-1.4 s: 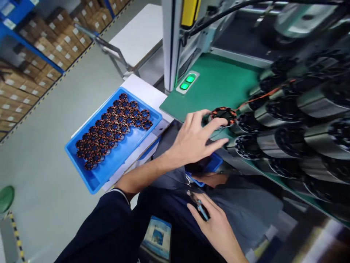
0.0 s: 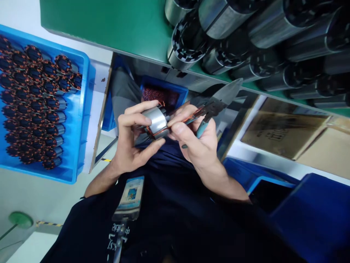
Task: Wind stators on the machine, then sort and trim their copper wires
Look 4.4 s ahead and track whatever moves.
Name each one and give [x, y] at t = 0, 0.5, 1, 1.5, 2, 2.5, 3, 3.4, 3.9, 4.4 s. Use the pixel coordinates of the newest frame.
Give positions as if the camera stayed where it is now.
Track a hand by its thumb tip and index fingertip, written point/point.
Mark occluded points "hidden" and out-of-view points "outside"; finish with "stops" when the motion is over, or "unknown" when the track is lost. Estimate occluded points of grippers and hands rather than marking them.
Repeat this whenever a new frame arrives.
copper-wound stator: [156, 122] [152, 117] [150, 116] [153, 121] [154, 121] [151, 115] [158, 121] [169, 127] stops
blue-handled wire cutters: [211, 111] [201, 113] [178, 139] [180, 143] [177, 134] [163, 121] [176, 116] [195, 129] [220, 114] [240, 111]
left hand: [168, 154]/[149, 125] [155, 124]/[139, 121] [159, 127]/[141, 125] [163, 135]/[147, 133] [162, 127]/[151, 128] [152, 111]/[148, 113] [167, 136]/[165, 124] [166, 137]/[173, 114] [176, 137]/[169, 109] [174, 138]/[169, 112]
right hand: [170, 125]/[160, 127] [172, 132]/[172, 116] [177, 147]/[164, 133] [178, 146]/[162, 135] [167, 136]/[162, 130] [158, 113]/[156, 123] [163, 132]/[162, 126] [174, 146]/[176, 136] [187, 122]/[188, 125] [204, 127]/[211, 105]

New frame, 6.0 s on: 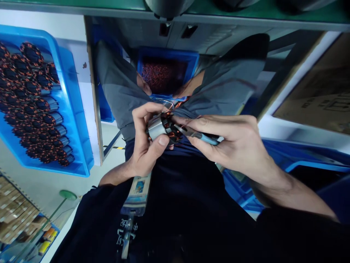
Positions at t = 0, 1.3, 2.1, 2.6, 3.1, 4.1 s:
copper-wound stator: [162, 128] [159, 115] [86, 133] [71, 106] [67, 98] hidden
blue-handled wire cutters: [196, 135] [201, 109] [168, 132] [163, 121] [152, 128] hidden
left hand: [165, 143]/[159, 109] [158, 121]/[158, 111] [110, 144]/[68, 121] [76, 111]/[68, 96] [74, 109]/[61, 89] [42, 90]/[19, 71]
right hand: [186, 139]/[171, 123] [176, 126]/[170, 112] [150, 141]/[136, 132] [151, 139]/[156, 133] [140, 140]/[136, 131] unknown

